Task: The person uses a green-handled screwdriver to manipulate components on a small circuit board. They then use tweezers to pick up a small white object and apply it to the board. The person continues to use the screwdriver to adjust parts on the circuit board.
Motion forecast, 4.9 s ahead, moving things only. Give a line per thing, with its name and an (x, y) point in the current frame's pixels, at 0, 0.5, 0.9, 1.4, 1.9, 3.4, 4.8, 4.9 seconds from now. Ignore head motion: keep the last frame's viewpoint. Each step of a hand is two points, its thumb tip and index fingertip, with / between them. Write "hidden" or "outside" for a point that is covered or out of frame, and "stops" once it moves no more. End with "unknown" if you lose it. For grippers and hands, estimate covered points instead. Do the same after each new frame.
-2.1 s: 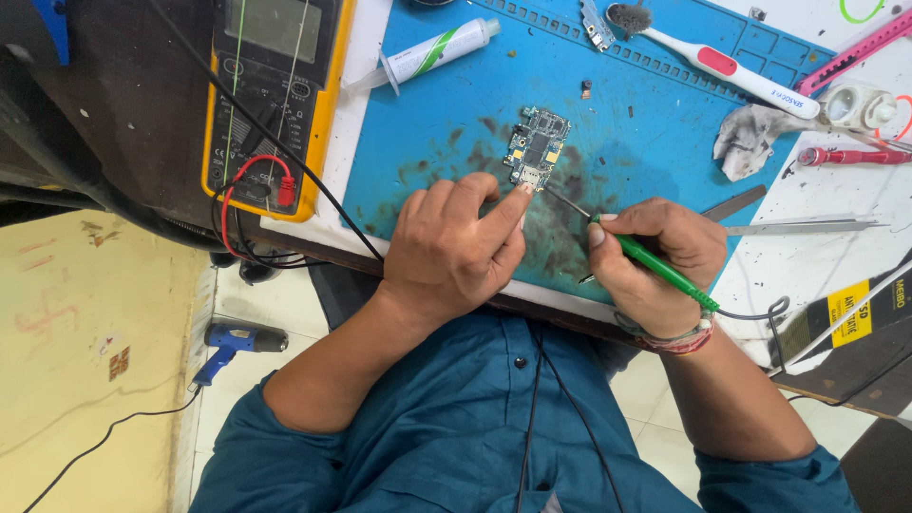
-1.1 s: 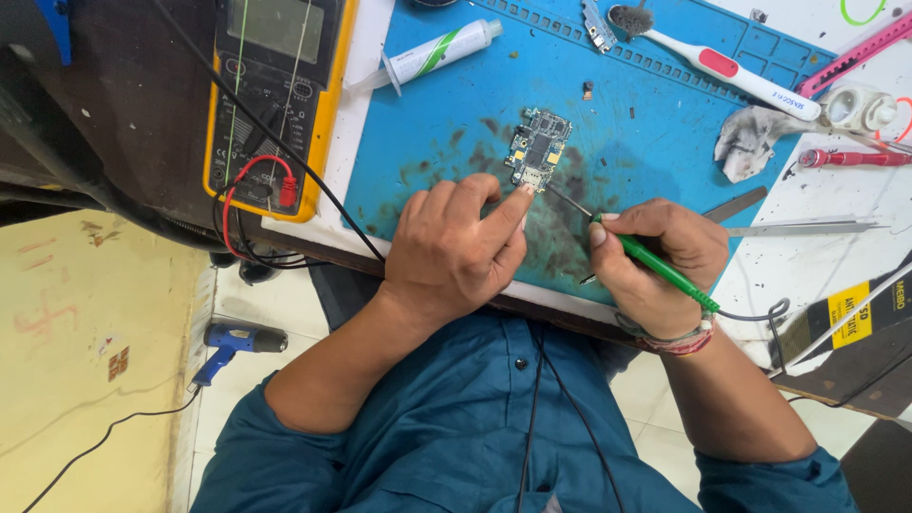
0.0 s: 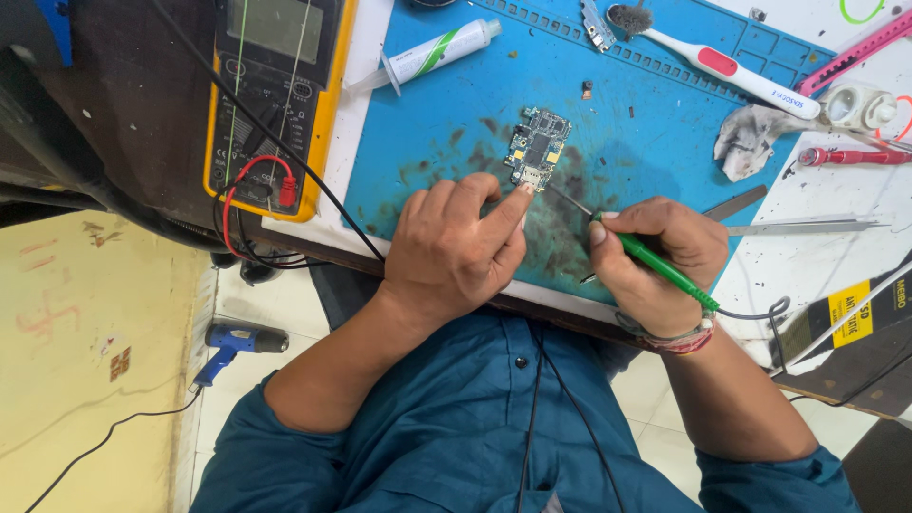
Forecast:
green-handled soldering iron: (634, 248) (634, 248) (631, 251) (631, 251) (636, 246) (667, 203) (658, 219) (660, 220)
small circuit board: (537, 148) (538, 147) (538, 148) (538, 148) (539, 146) (511, 172) (515, 154) (514, 154)
left hand: (513, 221)/(526, 188) (513, 222)/(527, 189) (512, 222)/(526, 189) (512, 222)/(525, 189) (514, 222)/(527, 188) (524, 210)/(498, 127) (522, 202)/(504, 139) (522, 201)/(504, 141)
right hand: (598, 227)/(612, 224) (598, 228)/(612, 225) (596, 229)/(608, 224) (595, 230)/(607, 225) (598, 226)/(612, 223) (636, 186)/(640, 172) (620, 199)/(637, 194) (620, 198)/(638, 195)

